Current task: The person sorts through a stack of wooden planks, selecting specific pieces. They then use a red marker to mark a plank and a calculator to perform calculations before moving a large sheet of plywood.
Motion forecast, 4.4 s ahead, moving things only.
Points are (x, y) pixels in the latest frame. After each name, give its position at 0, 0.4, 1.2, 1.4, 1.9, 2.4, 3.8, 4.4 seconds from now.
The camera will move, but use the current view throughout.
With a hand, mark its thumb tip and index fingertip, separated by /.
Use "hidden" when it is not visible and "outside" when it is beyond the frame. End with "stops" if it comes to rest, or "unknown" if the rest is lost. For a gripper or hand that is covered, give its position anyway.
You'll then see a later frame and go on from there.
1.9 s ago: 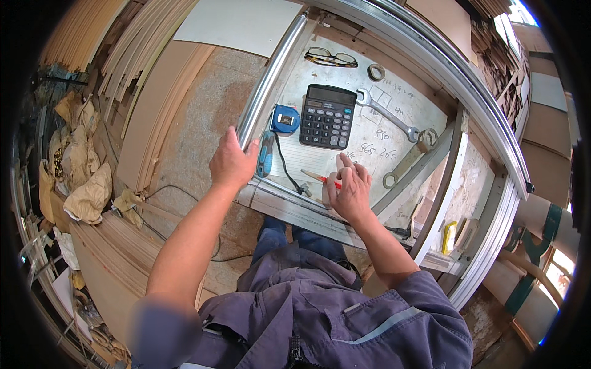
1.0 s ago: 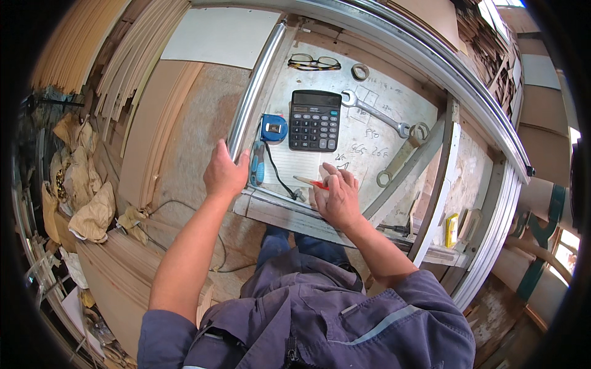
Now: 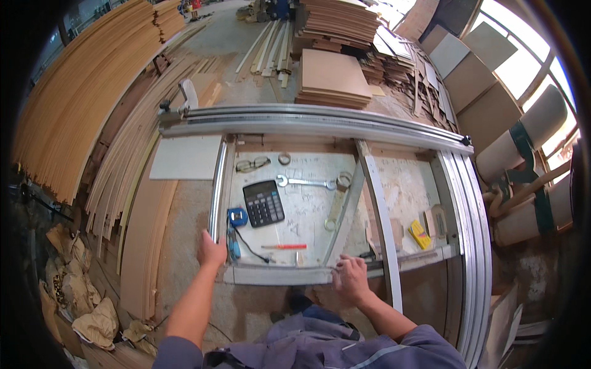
right hand: (335, 274)/(339, 265) (319, 290)/(321, 282) (275, 248)/(273, 235) (271, 243)/(272, 231) (257, 234)/(263, 219) (269, 241)/(273, 228) (269, 241)/(272, 227) (263, 239)/(268, 226)

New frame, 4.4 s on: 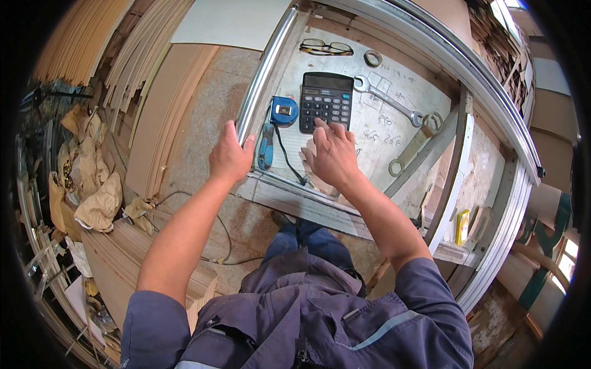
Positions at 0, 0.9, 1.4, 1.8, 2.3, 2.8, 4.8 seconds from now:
metal sliding saw table: (397, 123) (397, 123) (397, 123) (397, 123) (397, 123) (397, 123) (427, 141)
left hand: (251, 137)/(232, 123) (250, 136)/(233, 123) (251, 137)/(234, 122) (251, 137)/(232, 122) (251, 137)/(233, 123) (250, 136)/(232, 122) (245, 308)/(244, 303)
right hand: (306, 152)/(317, 138) (311, 156)/(321, 140) (311, 160)/(321, 144) (331, 163)/(342, 149) (327, 172)/(338, 165) (320, 187)/(329, 180) (373, 300)/(397, 290)

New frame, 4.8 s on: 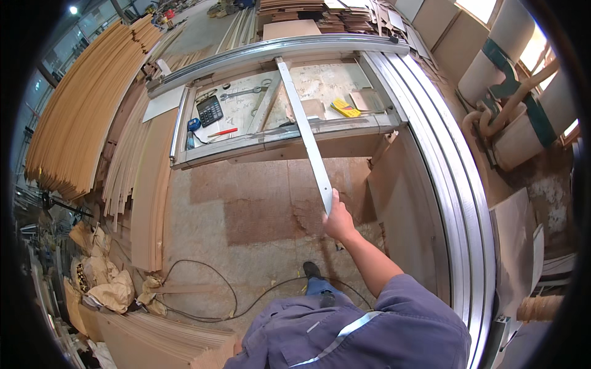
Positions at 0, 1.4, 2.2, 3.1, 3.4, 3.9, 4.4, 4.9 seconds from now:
metal sliding saw table: (277, 100) (238, 119) (242, 129) (199, 100) (204, 98) (210, 96) (209, 105) (106, 114)
left hand: (246, 328)/(245, 326) outside outside outside outside outside (178, 345)/(183, 344) (145, 336)/(166, 341)
right hand: (325, 215)/(339, 190) (358, 280)/(371, 247) (388, 318)/(408, 278) (386, 300)/(402, 257) (408, 291)/(427, 250) (423, 299)/(442, 253) (409, 286)/(423, 256) (108, 197)/(118, 190)

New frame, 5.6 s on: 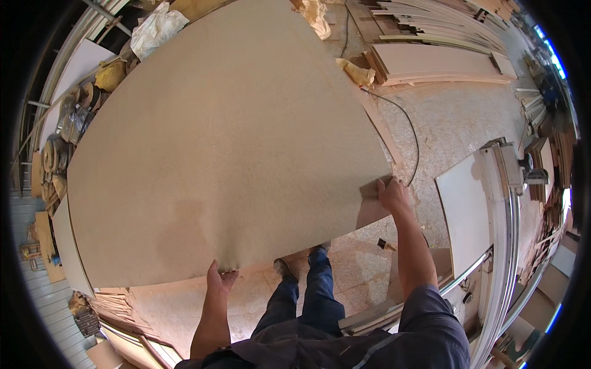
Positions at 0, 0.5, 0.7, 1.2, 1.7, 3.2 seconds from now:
large brown plywood sheet: (226, 148) (219, 147) (216, 147) (221, 145) (222, 158) (216, 230)
left hand: (212, 258)/(223, 260) (213, 258)/(225, 259) (210, 259)/(226, 260) (206, 273)/(220, 269) (202, 280)/(214, 275) (158, 328)/(170, 321)
right hand: (378, 181)/(394, 181) (382, 180)/(397, 184) (387, 180)/(399, 184) (383, 204)/(395, 205) (378, 224)/(393, 227) (371, 339)/(382, 343)

